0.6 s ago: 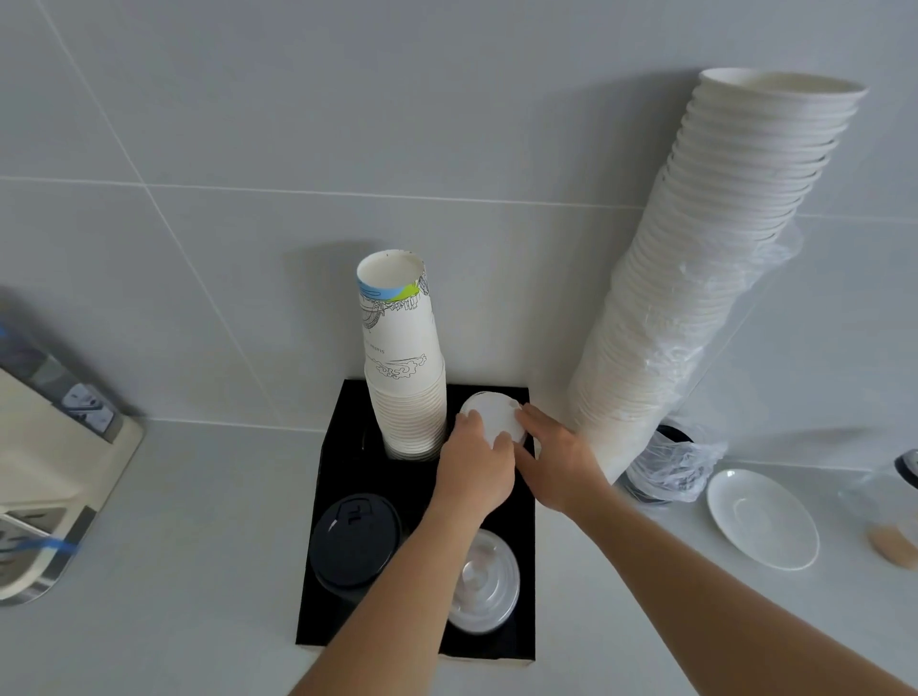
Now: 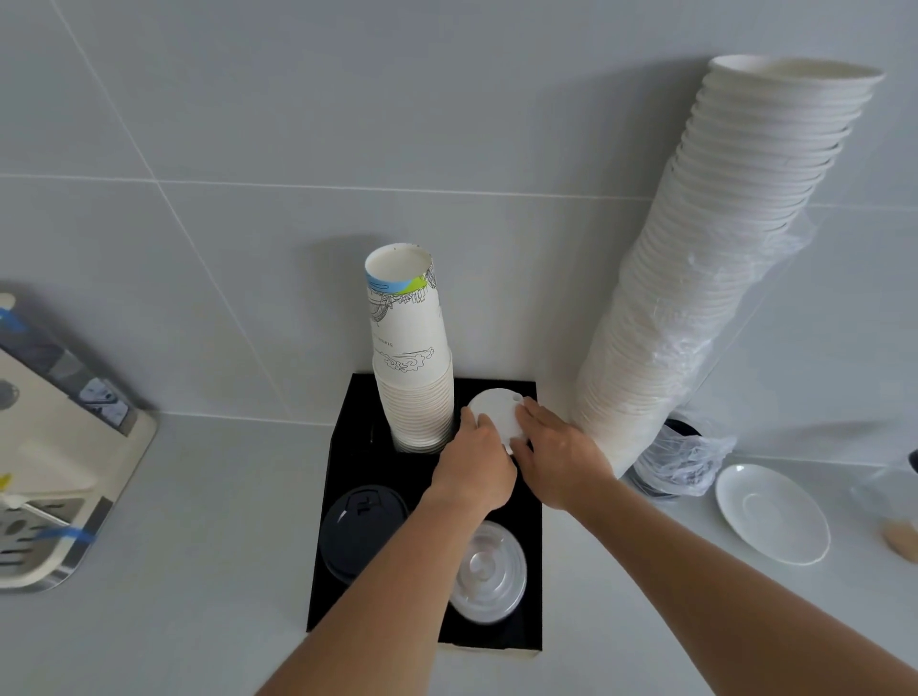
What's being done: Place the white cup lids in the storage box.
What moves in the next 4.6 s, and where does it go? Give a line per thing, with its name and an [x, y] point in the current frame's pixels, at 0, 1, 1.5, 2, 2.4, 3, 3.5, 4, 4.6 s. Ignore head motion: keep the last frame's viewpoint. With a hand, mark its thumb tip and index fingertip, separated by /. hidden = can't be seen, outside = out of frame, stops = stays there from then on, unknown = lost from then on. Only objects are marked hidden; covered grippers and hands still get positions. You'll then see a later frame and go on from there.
stack of translucent cup lids: [488, 571] [488, 571] [486, 571] [492, 562] [491, 567] [449, 627] stops
left hand: [496, 448]/[480, 424] [457, 643]/[452, 616] [470, 578]/[463, 563] [476, 554]/[481, 551] [477, 555]/[479, 555] [372, 617]/[379, 623] [339, 538]/[340, 527] [341, 529]/[355, 532] [331, 527]/[369, 543]
right hand: [515, 436]/[517, 404] [506, 577]/[502, 517] [500, 593]/[506, 555] [527, 627]/[523, 602] [521, 601]/[518, 590] [460, 561]/[458, 512] [382, 523]/[381, 507] [396, 530]/[408, 526] [392, 526]/[378, 496]

